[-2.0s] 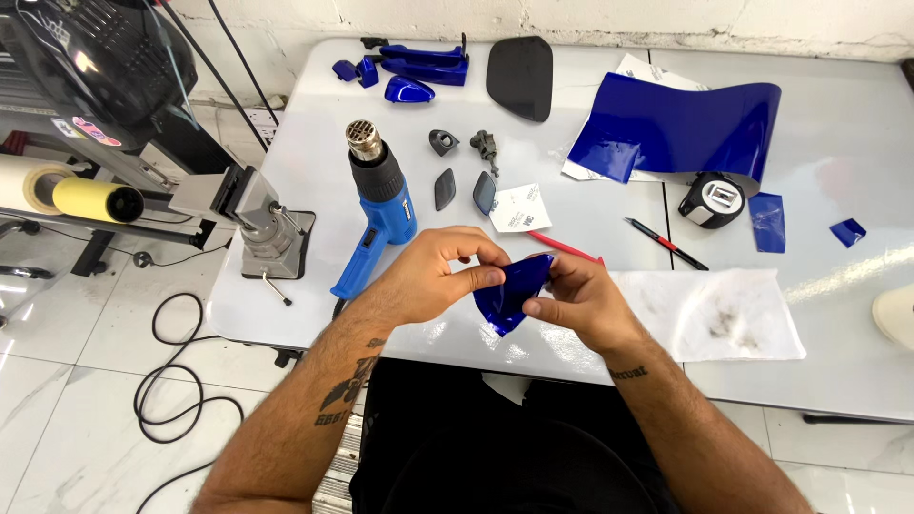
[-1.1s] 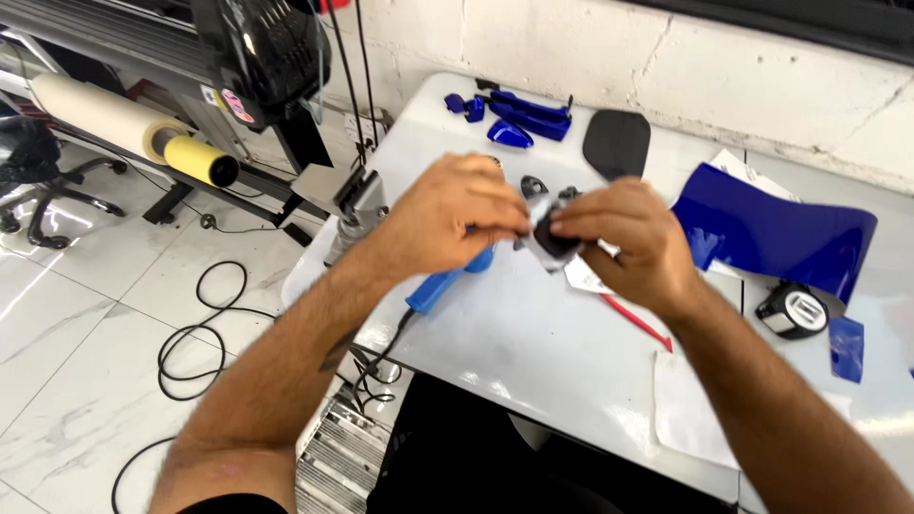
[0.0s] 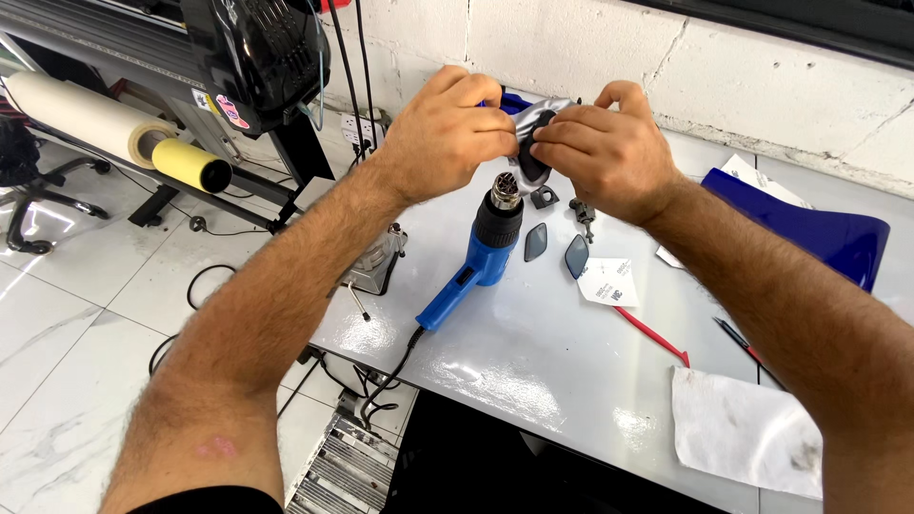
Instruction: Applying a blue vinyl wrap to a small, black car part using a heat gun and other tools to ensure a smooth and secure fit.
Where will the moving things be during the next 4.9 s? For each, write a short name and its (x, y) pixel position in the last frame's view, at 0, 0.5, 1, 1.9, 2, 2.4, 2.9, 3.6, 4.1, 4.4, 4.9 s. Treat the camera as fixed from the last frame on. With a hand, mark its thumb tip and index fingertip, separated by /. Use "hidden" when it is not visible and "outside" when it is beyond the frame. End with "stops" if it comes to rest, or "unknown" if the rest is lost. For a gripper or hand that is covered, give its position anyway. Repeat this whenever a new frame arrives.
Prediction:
small black car part with blue vinyl wrap: (534, 140) (546, 150) (638, 262) (641, 310) (643, 310) (600, 205) (536, 156) (647, 264) (677, 378) (676, 397) (689, 401)
left hand: (507, 125)/(514, 143) (515, 113)/(526, 142) (599, 276)/(643, 173) (629, 314)/(642, 272) (620, 295)/(620, 284) (566, 189)/(568, 191) (508, 136)/(508, 146) (607, 265)/(599, 236) (681, 361)/(648, 369) (674, 370)/(649, 377) (695, 417)/(686, 393)
right hand: (554, 130)/(541, 152) (561, 135)/(547, 158) (647, 275)/(640, 243) (627, 330)/(637, 308) (626, 325)/(630, 300) (596, 216)/(604, 196) (553, 132)/(550, 149) (630, 261)/(637, 246) (667, 403)/(673, 391) (658, 419)/(669, 409) (677, 426)/(696, 416)

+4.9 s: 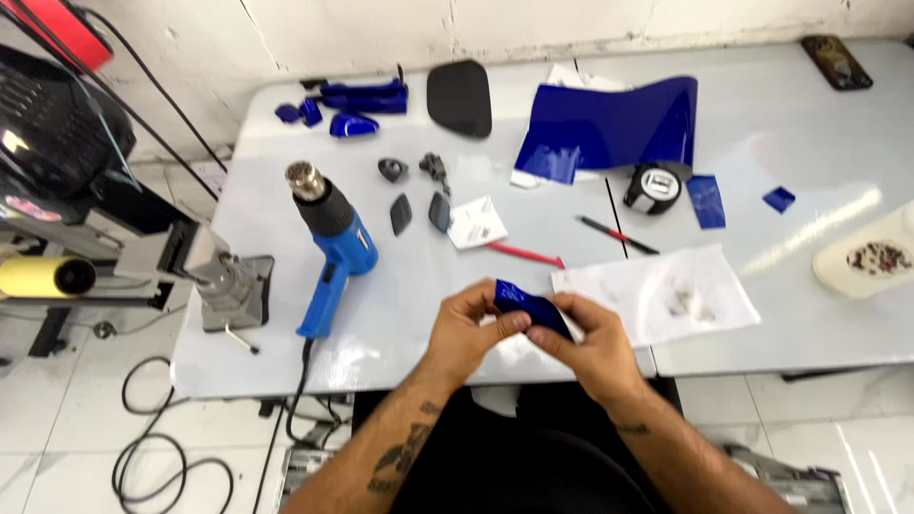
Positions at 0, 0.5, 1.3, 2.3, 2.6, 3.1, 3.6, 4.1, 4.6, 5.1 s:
small black car part with blue vinyl wrap: (530, 308) (525, 331) (510, 352) (508, 362) (507, 371) (530, 360) (535, 377) (524, 365) stops
left hand: (535, 320)/(525, 303) (538, 350)/(516, 335) (530, 365)/(500, 364) (529, 377)/(495, 375) (527, 383)/(497, 383) (523, 393)/(506, 357) (509, 375)/(514, 378) (495, 347)/(500, 361) (491, 326)/(500, 328) (508, 341)/(513, 347)
right hand: (528, 334)/(542, 319) (537, 317)/(535, 320) (513, 335)/(520, 343) (517, 357)/(516, 362) (511, 362)/(517, 365) (520, 391)/(525, 372) (518, 401)/(526, 387) (508, 394)/(513, 379) (516, 377)/(517, 359) (511, 380)/(516, 365)

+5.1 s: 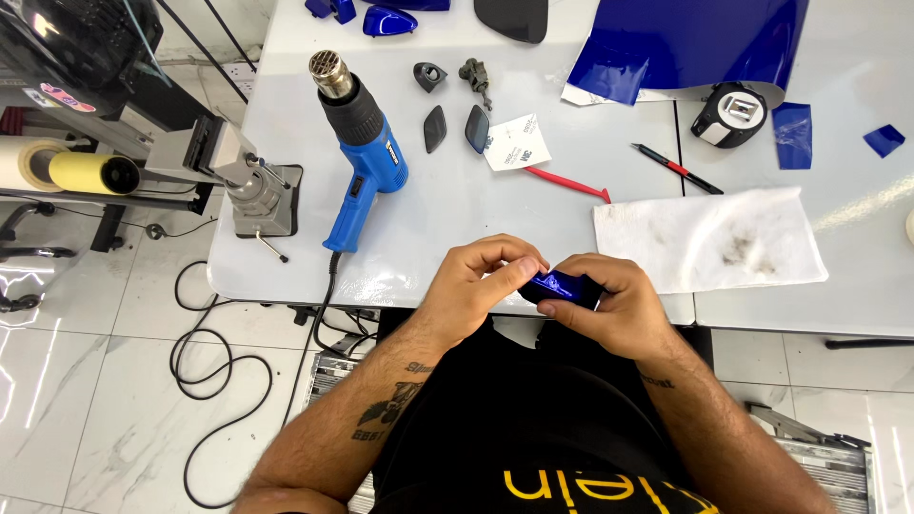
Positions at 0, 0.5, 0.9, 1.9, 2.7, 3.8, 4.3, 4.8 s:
small black car part with blue vinyl wrap: (560, 288) (554, 284) (555, 283) (557, 281) (561, 287) (547, 283) (531, 268) (531, 283)
left hand: (539, 265)/(545, 272) (523, 256)/(533, 266) (518, 258)/(534, 264) (524, 255)/(536, 262) (522, 263)/(528, 263) (515, 257)/(511, 254) (501, 241)/(493, 243) (540, 264)/(541, 254)
right hand: (538, 306)/(545, 291) (538, 298)/(541, 287) (540, 298)/(542, 288) (540, 293)/(543, 283) (542, 296)/(544, 288) (594, 248)/(550, 264) (559, 284)/(536, 269) (524, 297)/(534, 294)

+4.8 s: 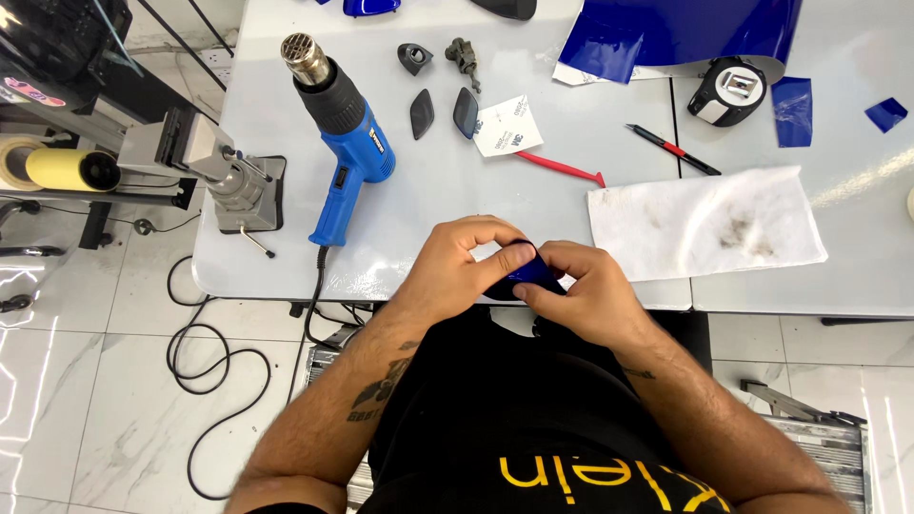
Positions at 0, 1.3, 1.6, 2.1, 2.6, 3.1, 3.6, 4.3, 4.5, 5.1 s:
small black car part with blue vinyl wrap: (524, 273) (520, 277) (520, 279) (512, 269) (506, 238) (486, 217) (445, 190) (433, 199) (429, 196) (438, 198)
clear protective film: hidden hidden hidden hidden hidden (529, 230) (482, 257) (550, 186) (586, 173) (742, 107)
left hand: (532, 253)/(533, 243) (514, 263)/(532, 251) (521, 267)/(525, 257) (516, 276)/(535, 241) (489, 250)/(512, 213) (441, 218)/(463, 182) (387, 193)/(395, 146) (397, 219)/(401, 158) (392, 215)/(399, 159) (405, 209)/(416, 160)
right hand: (517, 287)/(527, 284) (525, 293)/(524, 288) (527, 292)/(523, 280) (535, 250)/(527, 250) (535, 249)/(538, 257) (536, 263)/(539, 270) (510, 293)/(514, 298) (567, 200)/(582, 186) (584, 187)/(588, 157) (745, 99)/(733, 119)

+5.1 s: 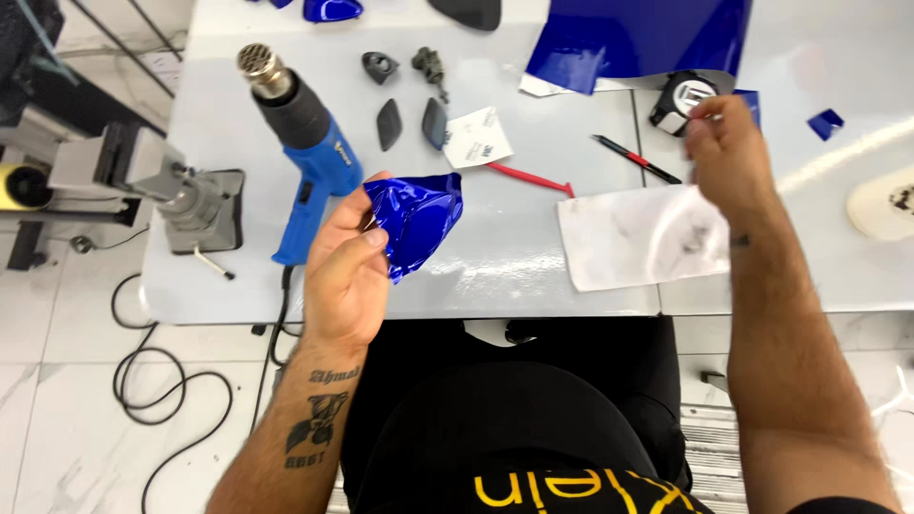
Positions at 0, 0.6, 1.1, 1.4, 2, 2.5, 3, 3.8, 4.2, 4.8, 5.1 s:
small black car part with blue vinyl wrap: (414, 218) (494, 226) (503, 253) (502, 249) (498, 269) (501, 262) (494, 264) (488, 276) stops
clear protective film: (703, 123) (794, 143) stops
left hand: (381, 232)/(390, 180) (466, 248)/(471, 188) (478, 260)/(433, 169) (496, 268)/(496, 257) (502, 285)/(494, 281) (489, 276)/(498, 269) (482, 283)/(487, 276) (474, 265)/(477, 271) (472, 266)/(478, 268) (476, 262)/(482, 264) (478, 260)/(484, 262)
right hand: (705, 115)/(694, 134) (615, 184)/(612, 158) (498, 273)/(513, 261) (490, 270)/(507, 266) (488, 300)/(510, 294) (494, 281)/(502, 266) (484, 287)/(506, 288) (482, 284)/(485, 273) stops

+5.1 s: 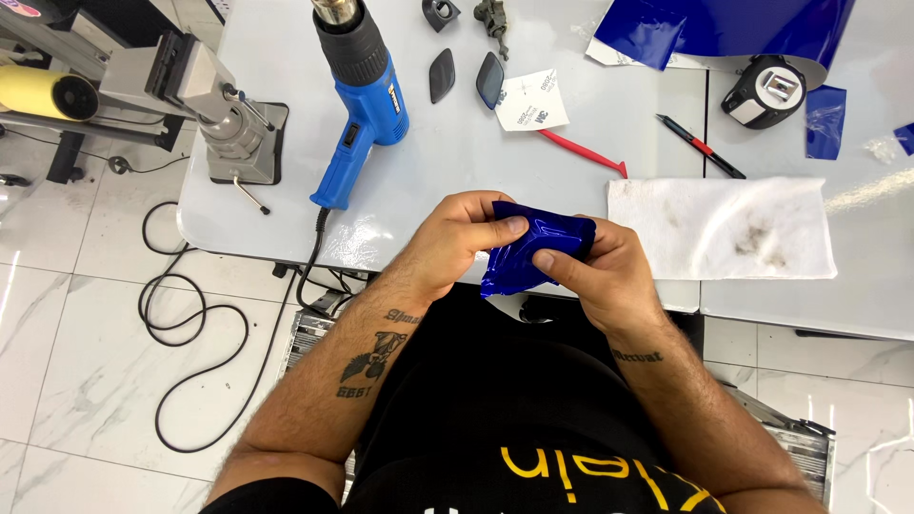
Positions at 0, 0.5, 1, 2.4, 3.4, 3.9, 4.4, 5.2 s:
small black car part with blue vinyl wrap: (536, 244) (534, 239) (527, 254) (550, 221) (579, 221) (574, 221) (552, 273) (563, 247)
left hand: (527, 224)/(532, 227) (532, 236)/(528, 232) (528, 210)/(525, 238) (518, 232)/(517, 225) (533, 257)/(521, 249) (533, 229)/(535, 225) (541, 262)/(548, 262) (521, 268)/(538, 270)
right hand: (529, 252)/(532, 244) (526, 249)/(531, 239) (525, 267)/(528, 255) (548, 229)/(552, 220) (592, 230)/(584, 226) (576, 240)/(565, 214) (546, 285)/(554, 272) (572, 247)/(557, 275)

